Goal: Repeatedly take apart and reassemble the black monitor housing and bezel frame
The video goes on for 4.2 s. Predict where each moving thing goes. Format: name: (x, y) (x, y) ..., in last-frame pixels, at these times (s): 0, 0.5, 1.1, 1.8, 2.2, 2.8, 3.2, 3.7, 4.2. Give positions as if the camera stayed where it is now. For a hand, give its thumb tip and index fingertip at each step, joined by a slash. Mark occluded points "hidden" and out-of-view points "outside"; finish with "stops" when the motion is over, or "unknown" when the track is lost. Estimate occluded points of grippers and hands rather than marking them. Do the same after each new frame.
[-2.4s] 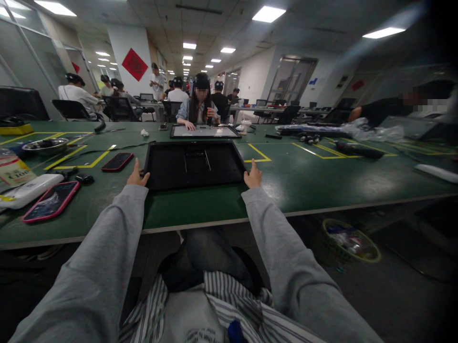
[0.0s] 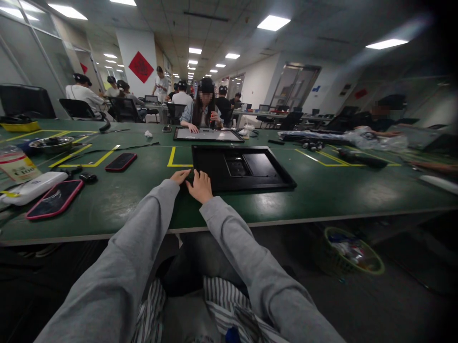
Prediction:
black monitor housing: (240, 169) (260, 166) (286, 163) (272, 167) (233, 172) (226, 172) (226, 172) (226, 172) hidden
black bezel frame: (240, 168) (260, 165) (286, 162) (272, 166) (233, 171) stops
left hand: (191, 170)/(190, 170) (163, 167)/(163, 169) (164, 172)/(165, 173) stops
right hand: (192, 180)/(196, 169) (224, 180)/(226, 168) (258, 175)/(262, 174) (231, 178)/(235, 178) (181, 189)/(187, 188) (187, 185)/(191, 184) (188, 188)/(192, 186) (181, 190)/(192, 187) (247, 173)/(251, 172)

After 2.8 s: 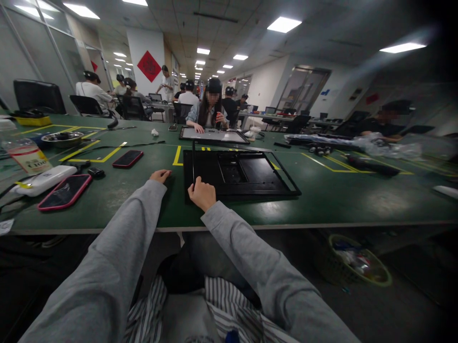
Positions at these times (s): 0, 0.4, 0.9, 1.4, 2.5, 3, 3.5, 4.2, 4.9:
black monitor housing: (233, 173) (233, 173) (233, 173) hidden (209, 171) (208, 172) (209, 173) (208, 173) (208, 164)
black bezel frame: (242, 170) (241, 172) (241, 172) (241, 172) (215, 171) (208, 171) (209, 172) (208, 172) (207, 163)
right hand: (192, 185)/(197, 184) (193, 188)/(198, 186) (187, 189)/(198, 187) (254, 176)/(258, 175) (266, 183)/(267, 178) (263, 185)/(262, 178) (261, 185)/(261, 179) (260, 186)/(261, 180) (254, 175)/(255, 174)

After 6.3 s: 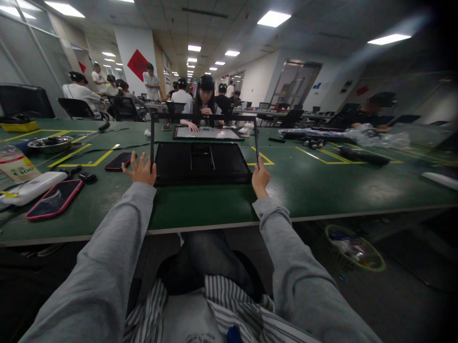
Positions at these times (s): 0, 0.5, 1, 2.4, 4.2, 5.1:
black bezel frame: (205, 147) (203, 160) stops
left hand: (155, 165)/(154, 158) (155, 171)/(156, 170) (155, 170)/(154, 170) (201, 175)/(201, 168) (177, 143)/(169, 142) (163, 155)/(155, 150)
right hand: (257, 166)/(261, 157) (251, 172)/(252, 164) (250, 172)/(250, 165) (206, 172)/(212, 165) (228, 140)/(233, 140) (241, 157)/(244, 148)

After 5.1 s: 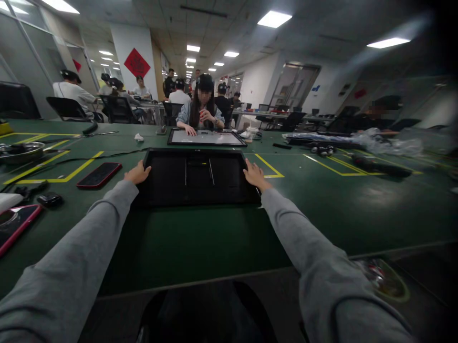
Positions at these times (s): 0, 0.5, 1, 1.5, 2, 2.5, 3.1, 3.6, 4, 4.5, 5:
black monitor housing: (198, 177) (198, 177) (198, 177) (198, 177) (198, 177) (198, 177) (199, 177) (260, 187) (320, 194) (362, 196) (365, 199)
black bezel frame: (198, 176) (197, 176) (197, 173) (196, 170) (196, 175) (200, 175) (199, 175) (259, 184) (318, 191) (360, 193) (357, 192)
left hand: (151, 167)/(142, 161) (180, 190)/(183, 183) (137, 186)/(139, 182) (137, 185)/(139, 181) (142, 186)/(138, 184) (142, 186)/(139, 185) (140, 187)/(137, 177) (193, 190)/(196, 183) (156, 187)/(161, 186) (142, 190)/(145, 190) (144, 191)/(147, 192)
right hand: (245, 169)/(248, 158) (210, 190)/(208, 182) (256, 187)/(256, 180) (257, 185)/(258, 175) (255, 187)/(256, 178) (202, 183)/(206, 170) (193, 192)/(194, 182) (201, 189)/(203, 182) (253, 192)/(257, 181) (298, 192)/(304, 188) (299, 187)/(304, 191)

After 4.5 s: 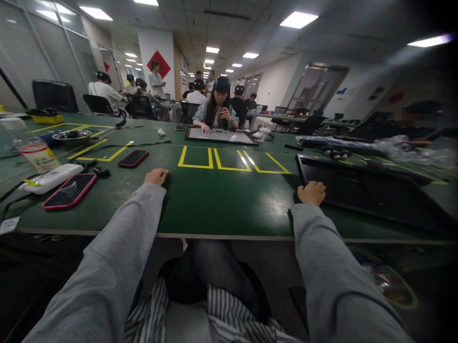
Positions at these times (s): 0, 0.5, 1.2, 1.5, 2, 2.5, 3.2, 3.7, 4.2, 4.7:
black bezel frame: (361, 188) (358, 186) (221, 161) (211, 170) (213, 170) (213, 180) (217, 173) (217, 168) (217, 170) (197, 143)
left hand: (168, 171)/(169, 172) (169, 172)/(170, 174) (156, 163)/(160, 164) (174, 170)/(175, 166) (183, 178)/(185, 171) (170, 176)/(178, 171) (207, 200)/(209, 184) (197, 185)/(196, 180) (203, 184)/(200, 181) (192, 169)/(189, 167)
right hand: (303, 186)/(309, 182) (304, 181)/(309, 185) (229, 189)/(234, 188) (231, 183)/(230, 180) (245, 184)/(244, 180) (245, 183)/(246, 173) (249, 180)/(248, 179) (249, 180)/(249, 178) (261, 175)/(261, 170) (305, 192)/(304, 185)

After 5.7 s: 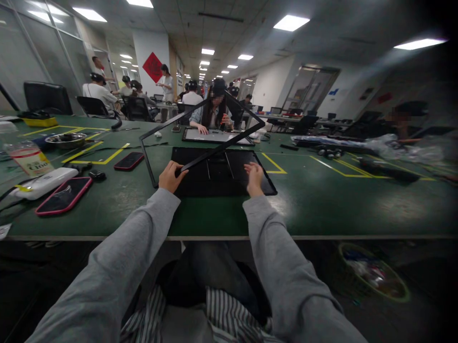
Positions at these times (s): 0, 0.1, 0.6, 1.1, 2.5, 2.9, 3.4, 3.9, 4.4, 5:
black bezel frame: (203, 135) (207, 138) (218, 164) (219, 169) (213, 165) stops
left hand: (187, 170)/(183, 168) (189, 172)/(185, 170) (202, 192)/(198, 186) (205, 194)/(201, 188) (167, 172)/(164, 167) (168, 173)/(164, 168) (167, 174)/(163, 169) stops

